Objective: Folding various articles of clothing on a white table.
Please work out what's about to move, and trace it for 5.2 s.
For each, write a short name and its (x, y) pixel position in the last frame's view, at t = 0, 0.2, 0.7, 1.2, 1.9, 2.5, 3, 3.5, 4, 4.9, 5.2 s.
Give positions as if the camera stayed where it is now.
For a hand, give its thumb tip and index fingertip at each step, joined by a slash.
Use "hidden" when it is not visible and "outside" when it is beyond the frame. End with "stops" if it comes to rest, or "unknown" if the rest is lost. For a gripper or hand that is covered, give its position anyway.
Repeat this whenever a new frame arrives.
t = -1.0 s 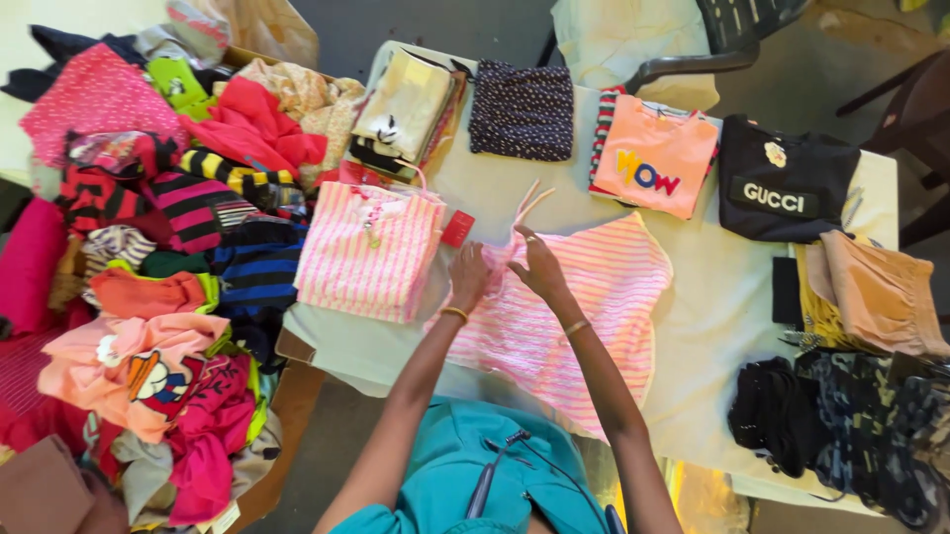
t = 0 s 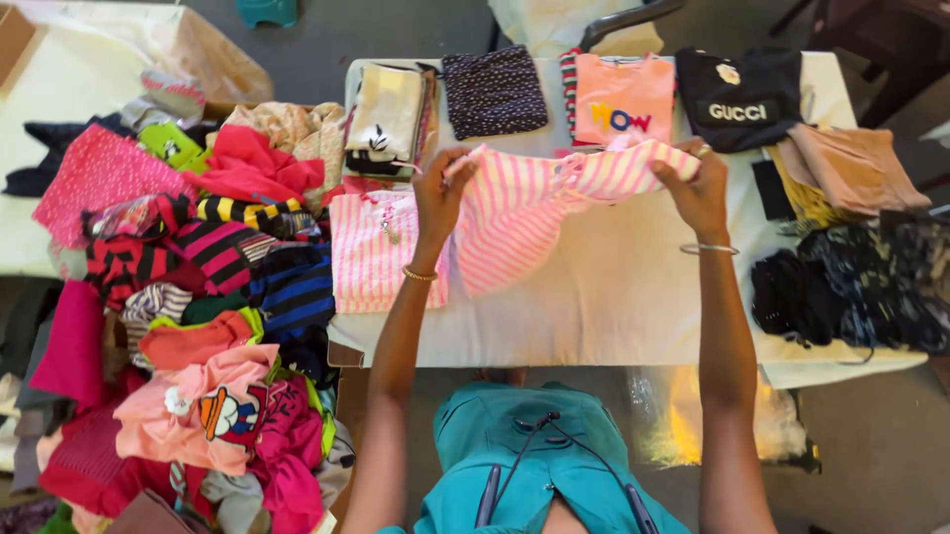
pink and white striped dress: (527, 208) (589, 168) (673, 222) (659, 53) (572, 182) (560, 190) (547, 200) (666, 240) (830, 274) (613, 216) (618, 216)
left hand: (473, 165)/(467, 156) (482, 143)/(486, 127) (551, 96)/(555, 82) outside (490, 279)/(496, 273) (570, 300)/(574, 296) (547, 312)/(554, 303) (568, 327)/(584, 319) (651, 328)/(661, 322) (589, 342)/(580, 310) (571, 322)/(574, 317)
right hand: (650, 166)/(667, 162) (728, 186)/(746, 187) (877, 206)/(883, 203) (825, 54)/(813, 51) (613, 294)/(614, 289) (587, 298)/(586, 296) (581, 193)/(607, 194) (780, 300)/(769, 280) (793, 308)/(787, 294) (688, 250)/(688, 267) (714, 247)/(718, 258)

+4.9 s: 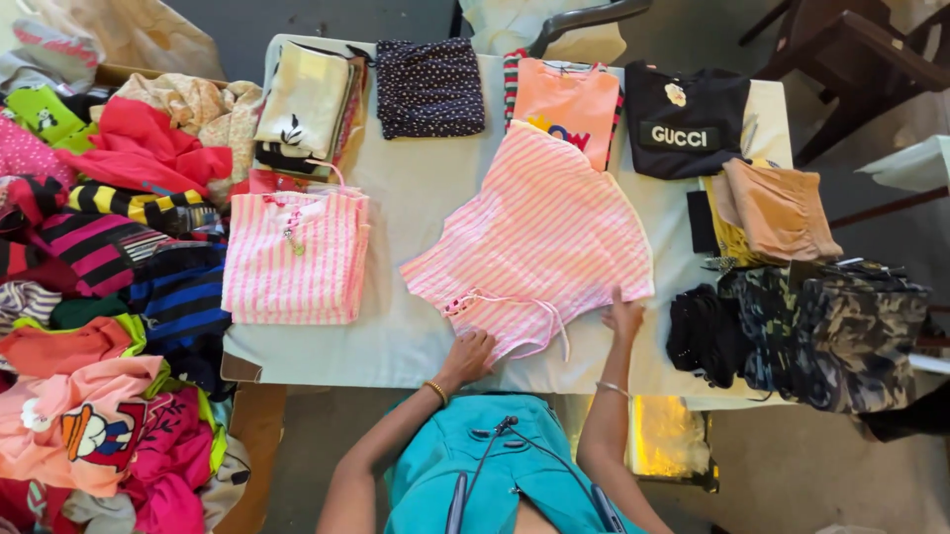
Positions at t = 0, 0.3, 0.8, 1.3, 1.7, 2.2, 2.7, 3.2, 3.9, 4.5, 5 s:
pink and white striped dress: (542, 245) (547, 245) (547, 269) (541, 259) (550, 268) (547, 270) (549, 268) (542, 266) (552, 258) (537, 283) (542, 285)
left hand: (500, 375)/(495, 341) (486, 353)/(490, 347) (475, 376)/(478, 364) (446, 317)/(435, 310) (447, 305)/(433, 293) (438, 310)/(435, 306) (461, 314)/(455, 318) (460, 319)/(438, 300) (454, 302)/(468, 296) (508, 252)/(490, 246) (511, 253)/(503, 253)
right hand: (614, 284)/(614, 300) (640, 283)/(643, 294) (650, 296)/(660, 301) (583, 238)/(595, 235) (503, 206)/(490, 194) (559, 178)/(559, 171) (583, 207)/(580, 188) (587, 267)/(617, 255) (549, 337)/(554, 338) (565, 286)/(567, 283) (585, 283)/(580, 282)

